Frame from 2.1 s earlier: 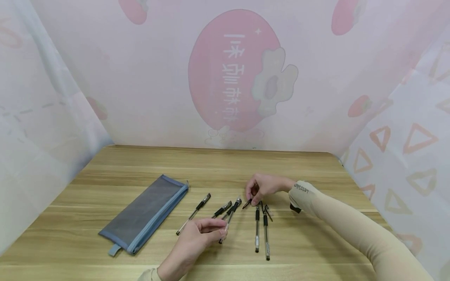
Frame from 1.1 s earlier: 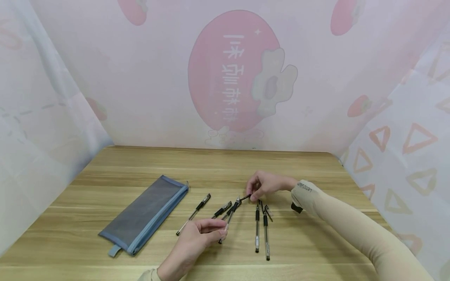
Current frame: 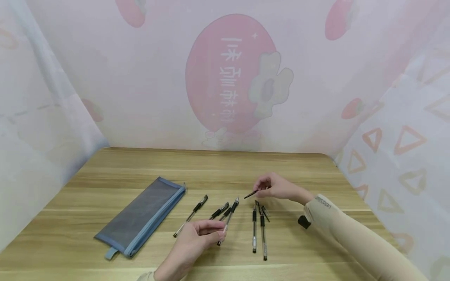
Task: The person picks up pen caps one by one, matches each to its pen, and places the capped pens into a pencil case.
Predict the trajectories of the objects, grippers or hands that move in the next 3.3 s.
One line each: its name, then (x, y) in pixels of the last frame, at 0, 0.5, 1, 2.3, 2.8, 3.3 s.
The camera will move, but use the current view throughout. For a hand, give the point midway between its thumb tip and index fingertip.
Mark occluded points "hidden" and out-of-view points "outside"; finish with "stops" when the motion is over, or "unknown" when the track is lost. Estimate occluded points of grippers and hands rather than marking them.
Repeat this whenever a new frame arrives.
clear pen with black grip: (229, 220) (230, 221) (231, 223) (240, 229) (239, 226) (232, 216)
clear pen cap with black clip: (251, 194) (265, 195) (267, 198) (262, 204) (258, 212) (254, 209)
left hand: (221, 228) (221, 230) (222, 230) (227, 238) (223, 232) (206, 213)
right hand: (249, 194) (264, 195) (267, 196) (259, 201) (254, 207) (251, 207)

